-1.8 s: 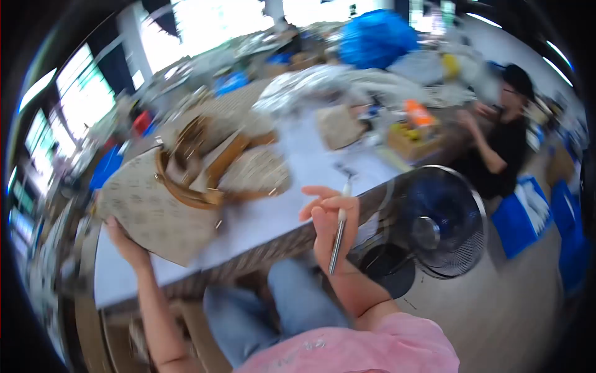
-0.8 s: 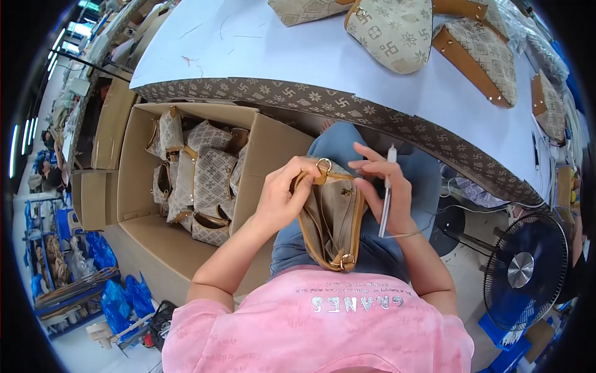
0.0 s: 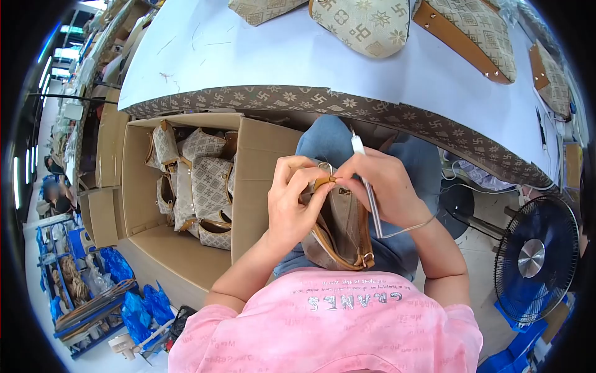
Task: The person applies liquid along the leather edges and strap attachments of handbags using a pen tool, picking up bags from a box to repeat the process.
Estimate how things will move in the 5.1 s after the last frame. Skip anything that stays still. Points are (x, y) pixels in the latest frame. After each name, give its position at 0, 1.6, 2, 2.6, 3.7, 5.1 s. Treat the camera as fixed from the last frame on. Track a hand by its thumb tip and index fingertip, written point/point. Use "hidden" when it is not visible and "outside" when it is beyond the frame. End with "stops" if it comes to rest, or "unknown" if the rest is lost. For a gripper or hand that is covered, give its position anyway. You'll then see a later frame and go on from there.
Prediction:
silver pen tool with white tip: (369, 189) (379, 206) (378, 207) (380, 220) (353, 234) (360, 222)
beige patterned handbag with tan trim: (337, 222) (334, 216) (333, 217) (309, 184) (307, 171) (302, 172)
left hand: (329, 185)/(325, 176) (321, 191)/(320, 188) (322, 192)/(320, 189) (285, 143)/(277, 139) (295, 226)/(301, 218) unknown
right hand: (348, 180)/(353, 178) (341, 193)/(350, 191) (340, 194)/(349, 190) (339, 233)/(348, 214) (324, 234)/(328, 232) (323, 228)/(328, 222)

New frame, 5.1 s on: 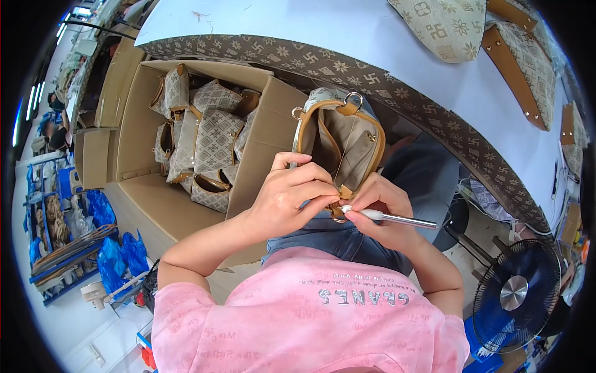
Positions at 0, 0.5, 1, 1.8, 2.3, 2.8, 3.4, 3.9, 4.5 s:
silver pen tool with white tip: (387, 217) (387, 218) (386, 220) (522, 228) (432, 205) (429, 204) (416, 219) (411, 221) (410, 221)
beige patterned handbag with tan trim: (339, 149) (339, 149) (339, 150) (387, 183) (394, 205) stops

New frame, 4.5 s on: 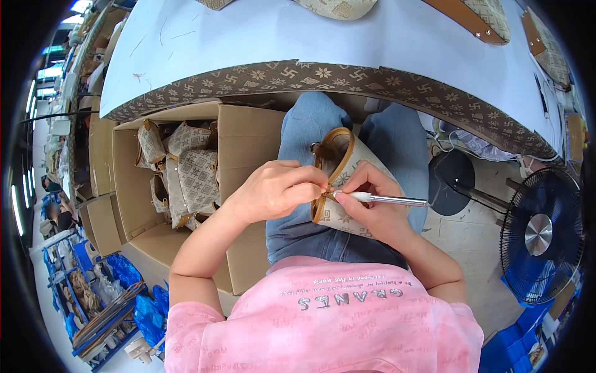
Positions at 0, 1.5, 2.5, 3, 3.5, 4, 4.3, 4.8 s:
silver pen tool with white tip: (380, 199) (541, 202) (399, 191) (394, 200) (392, 202) (398, 198) (454, 184) (531, 188)
beige patterned handbag with tan trim: (350, 189) (362, 188) (354, 186) (352, 187) (352, 186) (354, 187) (369, 188) (148, 218)
left hand: (313, 191)/(311, 190) (373, 168)/(365, 177) (328, 177)/(335, 170) (329, 176)/(337, 169) (330, 176)/(337, 168) (324, 171)/(331, 160) (350, 213)/(380, 165) (152, 58)/(142, 27)
right hand: (337, 199)/(348, 194) (545, 202)/(539, 196) (354, 188)/(363, 186) (350, 193)/(359, 189) (349, 194)/(357, 190) (355, 192)/(365, 188) (418, 167)/(425, 171) (527, 158)/(524, 169)

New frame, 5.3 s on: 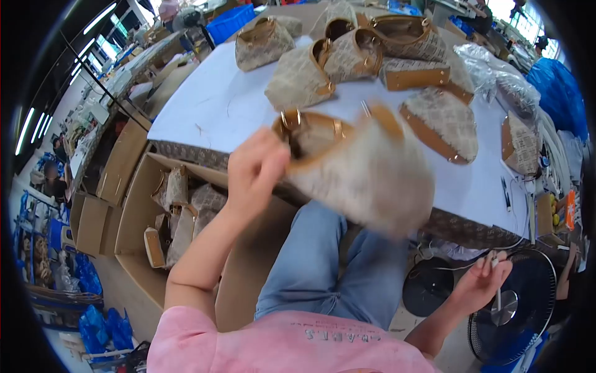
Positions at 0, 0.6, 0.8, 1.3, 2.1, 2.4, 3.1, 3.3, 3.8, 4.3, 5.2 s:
silver pen tool with white tip: (496, 281) (372, 231) (365, 234) (359, 236) (345, 249) (345, 251) (344, 251) (343, 252) (351, 264) (340, 267) (327, 272)
beige patterned handbag with tan trim: (361, 170) (314, 267) (313, 268) (310, 269) (311, 270) (311, 271) (311, 271) (311, 271) (302, 248) (300, 238) (284, 241)
left hand: (291, 148)/(282, 164) (290, 239)/(300, 237) (287, 241)/(301, 242) (291, 239)/(301, 233) (300, 247)/(307, 245) stops
right hand: (495, 263)/(494, 269) (358, 224)/(361, 226) (348, 228)/(351, 230) (340, 232)/(344, 232) (319, 245)/(324, 243) (316, 245)/(324, 243) (316, 245)/(323, 243) (316, 246)/(323, 243) (321, 268)/(331, 256) (310, 278)/(325, 260) (299, 264)/(310, 256)

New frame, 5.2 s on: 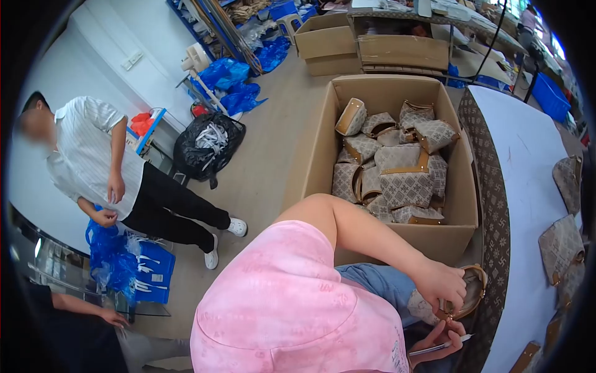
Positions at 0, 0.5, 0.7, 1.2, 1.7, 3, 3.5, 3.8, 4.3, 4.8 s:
silver pen tool with white tip: (439, 347) (427, 349) (434, 356) (453, 354) (425, 360) (422, 363) (420, 361) (419, 361) (429, 363) outside
beige patterned handbag with tan trim: (452, 294) (455, 295) (458, 300) (463, 306) (459, 305) (454, 309) (454, 307) (454, 307) (455, 308) (458, 350)
left hand: (432, 316)/(446, 312) (425, 310)/(431, 306) (423, 310)/(428, 309) (425, 317)/(429, 315) (421, 314)/(429, 318) (420, 323)/(427, 327) (421, 323)/(427, 325) (421, 323)/(427, 324) (421, 321)/(429, 323) (447, 353)/(457, 351)
right hand: (443, 321)/(451, 329) (427, 328)/(437, 335) (435, 345)/(442, 336) (466, 345)/(451, 327) (423, 346)/(431, 340) (421, 340)/(424, 343) (420, 337)/(424, 342) (419, 336)/(424, 342) (426, 343)/(431, 345) outside

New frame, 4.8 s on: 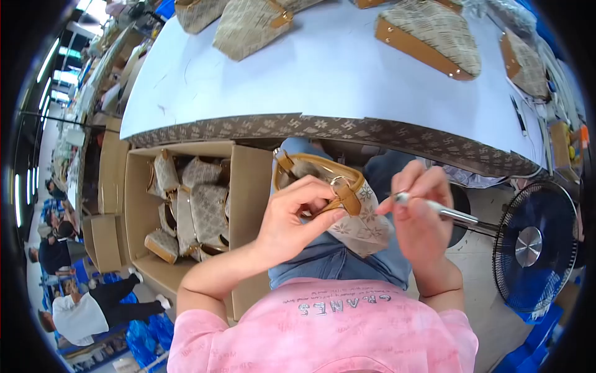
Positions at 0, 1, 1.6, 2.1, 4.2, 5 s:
silver pen tool with white tip: (436, 208) (397, 207) (392, 214) (390, 215) (418, 197) (387, 196)
beige patterned handbag with tan trim: (335, 199) (355, 215) (352, 216) (353, 215) (354, 212) (345, 200)
left hand: (335, 218)/(336, 202) (338, 194)/(337, 193) (339, 185)/(338, 194) (341, 185)/(338, 193) (356, 181)/(364, 176) (321, 196)/(327, 188)
right hand: (409, 199)/(413, 195) (360, 206)/(368, 207) (353, 207)/(362, 206) (354, 207)/(362, 206) (391, 191)/(395, 186) (350, 197)/(359, 194)

